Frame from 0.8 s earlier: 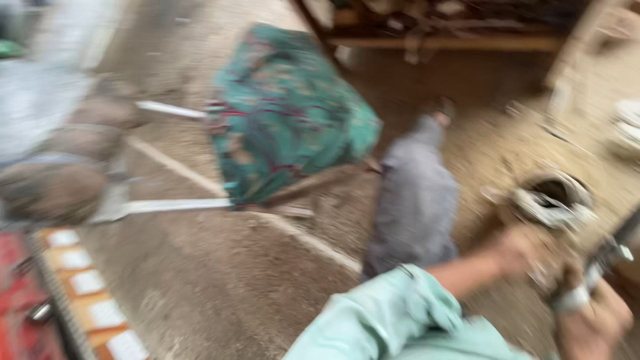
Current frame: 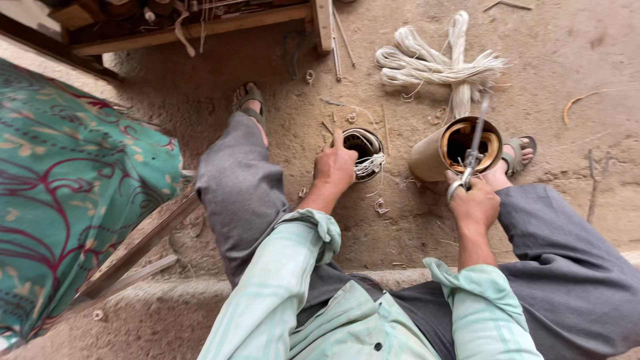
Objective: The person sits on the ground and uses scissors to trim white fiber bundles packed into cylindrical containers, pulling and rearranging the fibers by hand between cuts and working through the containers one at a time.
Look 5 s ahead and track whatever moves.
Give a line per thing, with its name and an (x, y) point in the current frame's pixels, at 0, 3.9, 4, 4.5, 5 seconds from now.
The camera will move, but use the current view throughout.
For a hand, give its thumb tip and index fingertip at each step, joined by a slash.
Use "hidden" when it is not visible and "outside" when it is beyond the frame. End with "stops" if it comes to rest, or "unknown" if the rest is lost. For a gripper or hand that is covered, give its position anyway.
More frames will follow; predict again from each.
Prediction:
left hand: (347, 167)/(353, 161) (372, 162)/(341, 163) (372, 157)/(343, 158) (337, 153)/(330, 142) (335, 160)/(342, 144)

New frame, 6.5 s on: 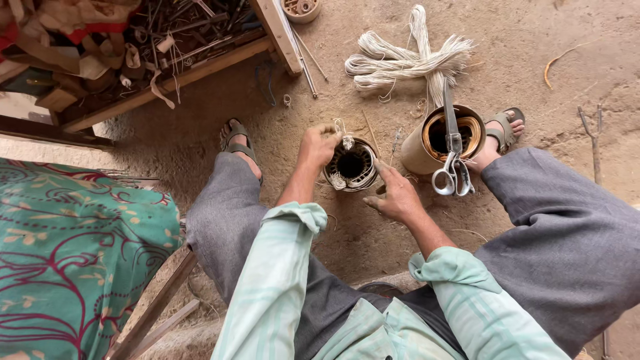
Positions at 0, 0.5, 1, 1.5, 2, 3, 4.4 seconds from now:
small metal cylinder with white fiber bundles: (351, 165) (349, 163) (349, 165) (344, 147) (344, 172) (339, 167) (340, 165)
left hand: (340, 135)/(338, 132) (306, 125)/(294, 118) (352, 180)/(326, 180) (331, 155)/(323, 147) (331, 185)/(323, 174) (343, 214)/(330, 212) (360, 191)/(352, 185)
right hand: (366, 202)/(376, 157) (364, 198)/(376, 157) (362, 204)/(376, 164) (357, 197)/(366, 153) (345, 242)/(351, 197) (438, 175)/(453, 167) (428, 177)/(443, 168)

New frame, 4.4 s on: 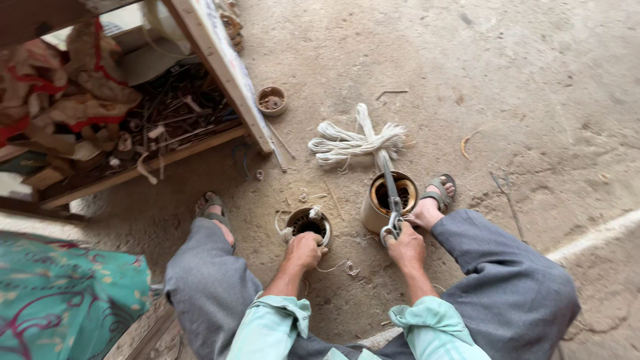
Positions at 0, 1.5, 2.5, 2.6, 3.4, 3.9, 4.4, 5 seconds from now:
large metal scissors: (394, 203) (391, 229) (363, 275) (362, 277) (351, 262) (344, 248) (344, 253) (329, 247)
left hand: (327, 251)/(319, 246) (334, 252)/(324, 231) (330, 252)/(327, 240) (331, 253)/(325, 237) (320, 238)/(309, 231) (321, 238)/(319, 233) (326, 239)/(328, 232) (310, 245)/(312, 236)
right hand: (385, 234)/(397, 225) (408, 252)/(380, 255) (378, 305)/(389, 315) (380, 308)/(392, 318) (362, 293)/(365, 290) (349, 269)/(366, 278) (349, 286)/(350, 272) (328, 280)/(349, 272)

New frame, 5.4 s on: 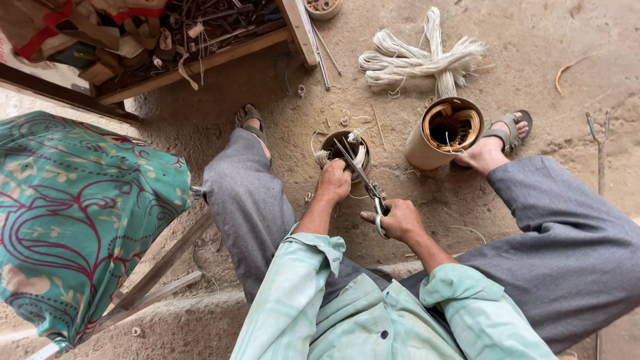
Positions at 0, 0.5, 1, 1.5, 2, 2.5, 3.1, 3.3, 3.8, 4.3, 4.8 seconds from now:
large metal scissors: (368, 185) (363, 178) (360, 176) (360, 176) (363, 180) (378, 177) (399, 148) (397, 151) (376, 170) stops
left hand: (349, 169)/(349, 166) (346, 169)/(344, 169) (343, 168)/(344, 167) (343, 170)/(341, 171) (343, 173)/(342, 174) (357, 187)/(350, 173) (317, 171)/(313, 173) (315, 168)/(308, 167) (352, 169)/(372, 136) (364, 161)/(367, 133) (362, 156)/(360, 147)
right hand: (364, 217)/(386, 224) (357, 211)/(380, 210) (348, 204)/(370, 205) (349, 205)/(371, 210) (353, 209)/(377, 214) (368, 195)/(380, 195) (386, 177)/(397, 180) (384, 179)/(396, 185) (373, 199)/(384, 198) stops

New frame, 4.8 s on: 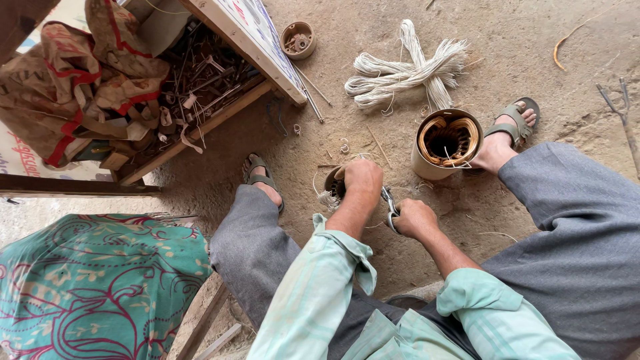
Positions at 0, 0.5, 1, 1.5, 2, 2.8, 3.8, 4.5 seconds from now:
large metal scissors: (386, 195) (386, 196) (406, 172) (451, 179) (441, 171) (437, 228) (409, 217) (417, 234)
small metal cylinder with white fiber bundles: (346, 186) (355, 196) (351, 186) (358, 182) (357, 182) (351, 188) stops
left hand: (368, 183)/(364, 173) (358, 174)/(359, 172) (379, 204)/(367, 193) (382, 196)/(383, 191) (392, 194)/(380, 187) (392, 199)/(404, 205) (399, 203)/(418, 211) (392, 206)/(406, 215)
right hand: (389, 221)/(397, 218) (393, 223)/(400, 224) (398, 206)/(404, 210) (441, 216)/(445, 209) (433, 183)/(432, 181) (453, 252)/(463, 268) (411, 212)/(456, 242) (422, 259)/(443, 270)

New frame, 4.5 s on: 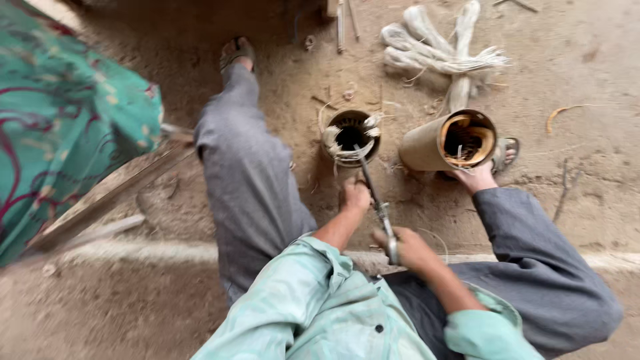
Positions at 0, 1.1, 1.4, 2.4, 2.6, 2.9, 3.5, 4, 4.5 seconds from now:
large metal scissors: (380, 208) (369, 179) (365, 169) (364, 176) (363, 168) (365, 178) (365, 178) (365, 175) (369, 190)
left hand: (363, 173)/(370, 186) (358, 167)/(366, 183) (357, 169)/(369, 186) (380, 197)/(380, 202) (379, 191)/(382, 191) (379, 201)/(381, 201) (386, 202)/(387, 209) (387, 198)/(384, 208) (389, 215)/(381, 229)
right hand: (375, 231)/(384, 246) (362, 211)/(375, 206) (356, 196)/(366, 191) (357, 199)/(366, 205) (351, 190)/(358, 198) (362, 202)/(369, 204) (355, 198)/(366, 213) (357, 197)/(366, 214) (361, 211)/(376, 234)

